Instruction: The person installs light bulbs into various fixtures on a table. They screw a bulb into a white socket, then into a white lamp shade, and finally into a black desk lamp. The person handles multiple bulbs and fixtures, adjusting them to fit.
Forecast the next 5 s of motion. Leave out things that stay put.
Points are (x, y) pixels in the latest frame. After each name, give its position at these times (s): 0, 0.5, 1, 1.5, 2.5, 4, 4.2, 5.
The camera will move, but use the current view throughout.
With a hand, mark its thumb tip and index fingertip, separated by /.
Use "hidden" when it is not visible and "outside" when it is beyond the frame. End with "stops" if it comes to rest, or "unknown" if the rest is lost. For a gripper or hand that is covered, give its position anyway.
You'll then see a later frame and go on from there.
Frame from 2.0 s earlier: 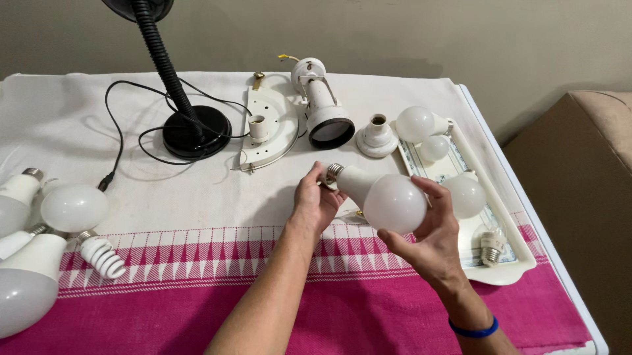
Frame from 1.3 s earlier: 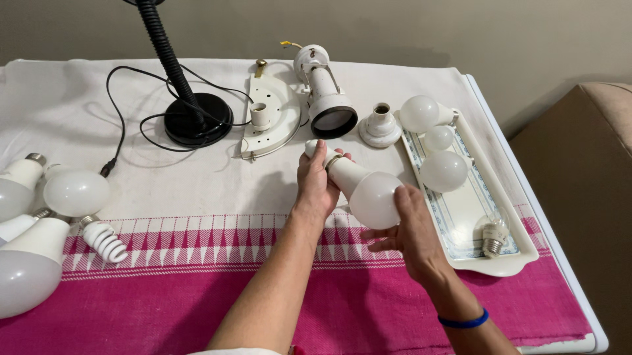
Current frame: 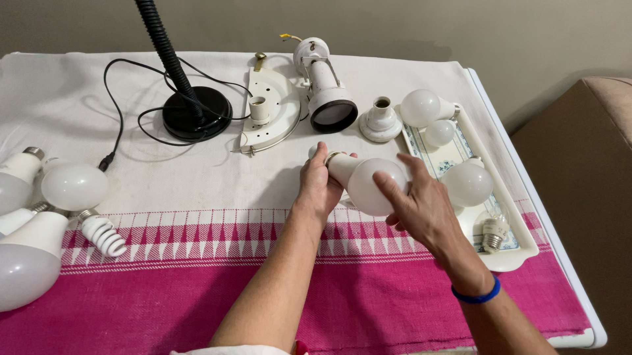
white LED bulb: (369, 182) (367, 185) (376, 180) (378, 177) (373, 157) (364, 169) (364, 169) (359, 170)
slim white socket: (327, 158) (326, 158) (322, 147) (321, 145) (305, 153) (318, 178) (320, 177) (312, 181)
left hand: (319, 145)/(329, 152) (320, 143)/(328, 150) (323, 137)/(326, 139) (323, 135)/(323, 136) (311, 145)/(316, 144) (334, 185)/(323, 172) (335, 187)/(325, 169) (293, 160)/(296, 175)
right hand: (357, 211)/(394, 148) (385, 176)/(395, 168) (382, 189)/(402, 161) (400, 162)/(380, 176) (393, 183)/(421, 126) (356, 214)/(363, 196) (357, 218)/(365, 197) (375, 123)/(388, 95)

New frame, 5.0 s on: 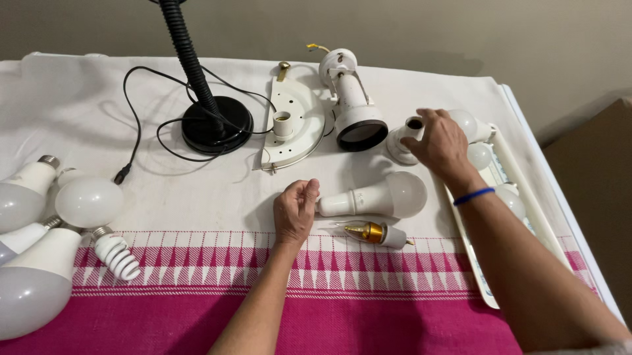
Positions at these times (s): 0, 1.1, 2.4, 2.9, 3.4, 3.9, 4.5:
white LED bulb: (510, 201) (510, 201) outside (611, 181) (511, 165) (454, 140) (423, 142)
white round-base bulb holder: (405, 141) (484, 218) (463, 198) (458, 166) (373, 153) (347, 156) (337, 162)
left hand: (316, 181)/(317, 194) (447, 197)/(453, 198) (442, 176)/(435, 179) (435, 145)/(429, 146) (355, 129)/(357, 127) (329, 135)/(339, 134) (321, 138)/(331, 139)
right hand: (404, 142)/(421, 112) (470, 226)/(518, 192) outside outside (487, 173)/(554, 71) (448, 140)/(490, 59) (424, 172)/(450, 51)

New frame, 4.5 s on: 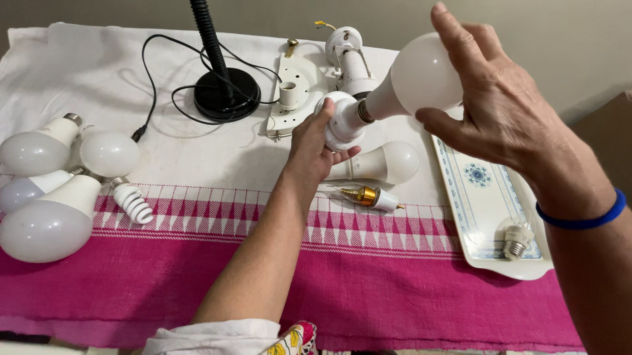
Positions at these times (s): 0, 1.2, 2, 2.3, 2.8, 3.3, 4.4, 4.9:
white LED bulb: (417, 81) (386, 85) (381, 83) (375, 87) (320, 118) (353, 106) (369, 124) (377, 125)
white round-base bulb holder: (343, 119) (331, 127) (332, 141) (334, 144) (304, 165) (312, 149) (319, 131) (318, 129)
left hand: (329, 100)/(338, 105) (350, 136)/(335, 109) (353, 138)/(341, 113) (350, 142)/(342, 117) (316, 162)/(309, 139) (327, 153)/(321, 124) (331, 147)/(333, 121) (333, 146)/(333, 115)
right hand: (419, 117)/(444, 6) (391, 121)/(387, 38) (375, 106)/(395, 33) (372, 123)/(365, 33) (313, 144)/(311, 58) (349, 115)/(372, 65) (368, 158)/(355, 110) (380, 164)/(377, 93)

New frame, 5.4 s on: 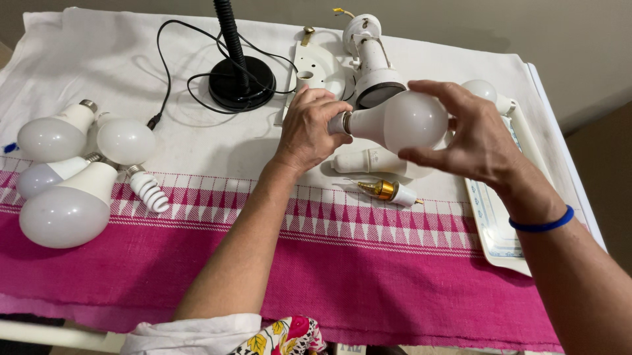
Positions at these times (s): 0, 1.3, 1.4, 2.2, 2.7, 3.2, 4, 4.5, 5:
white LED bulb: (403, 122) (408, 120) (409, 118) (409, 126) (407, 124) (416, 119) (413, 36) (382, 98) (367, 120)
white round-base bulb holder: (337, 122) (341, 120) (342, 120) (344, 123) (346, 125) (351, 125) (434, 128) (424, 107) (405, 127)
left hand: (350, 143)/(350, 111) (356, 140)/(356, 107) (358, 141)/(357, 107) (360, 145)/(359, 111) (360, 140)/(359, 111) (361, 140)/(362, 109) (432, 104)/(423, 99) (378, 176)/(372, 160) (386, 169)/(372, 150)
right hand: (400, 157)/(414, 83) (408, 164)/(414, 87) (404, 151)/(427, 80) (408, 175)/(412, 84) (404, 150)/(415, 96) (409, 143)/(417, 93) (418, 117)/(430, 90) (421, 120)/(421, 101) (407, 140)/(405, 125)

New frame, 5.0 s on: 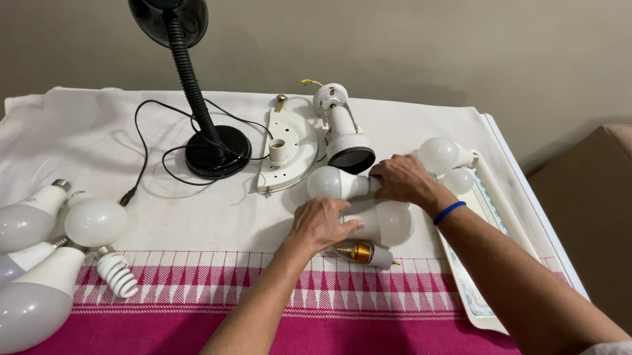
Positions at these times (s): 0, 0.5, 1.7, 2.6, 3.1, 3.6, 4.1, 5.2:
white round-base bulb holder: (376, 183) (393, 180) stops
white spotlight fixture with black rim: (344, 132) (344, 132) (357, 99) (496, 194) (489, 269) outside outside (530, 304)
small clear glass bulb: hidden hidden hidden (517, 298) (517, 298) hidden hidden outside
left hand: (360, 227)/(346, 208) (311, 188)/(307, 206) (290, 194)/(292, 211) (439, 209)/(420, 130) (439, 272)/(431, 200) (372, 299)/(359, 262) (408, 328)/(401, 289) (487, 292)/(469, 257)
right hand: (380, 195)/(377, 181) (378, 159)/(380, 145) (393, 118)/(387, 108) (511, 187)/(500, 190) (480, 228)/(473, 244) (410, 270)/(379, 263) (462, 267)/(454, 255) outside

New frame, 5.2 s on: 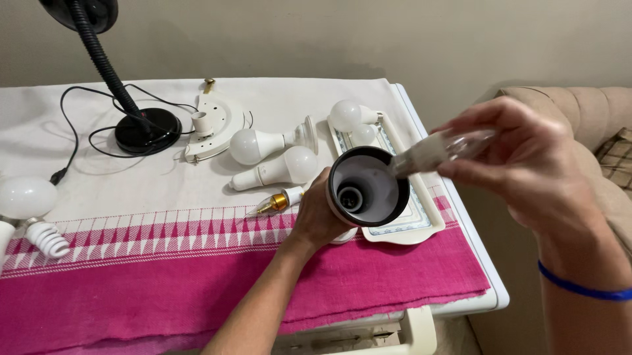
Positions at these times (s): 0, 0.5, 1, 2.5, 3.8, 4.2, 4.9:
white spotlight fixture with black rim: (363, 189) (354, 191) (350, 189) (346, 182) (353, 198) (351, 187) (356, 181)
small clear glass bulb: (439, 151) (363, 191) hidden hidden hidden hidden hidden
left hand: (369, 208)/(355, 182) (368, 215)/(353, 175) (370, 218)/(351, 166) (370, 218)/(352, 163) (361, 207)/(357, 181) (363, 195)/(357, 168) (364, 191)/(357, 163)
right hand: (446, 159)/(451, 127) (376, 199)/(355, 178) (365, 195)/(359, 191) (364, 182)/(373, 182) (376, 207)/(370, 192) (366, 203)/(374, 188) (369, 191)/(371, 183)

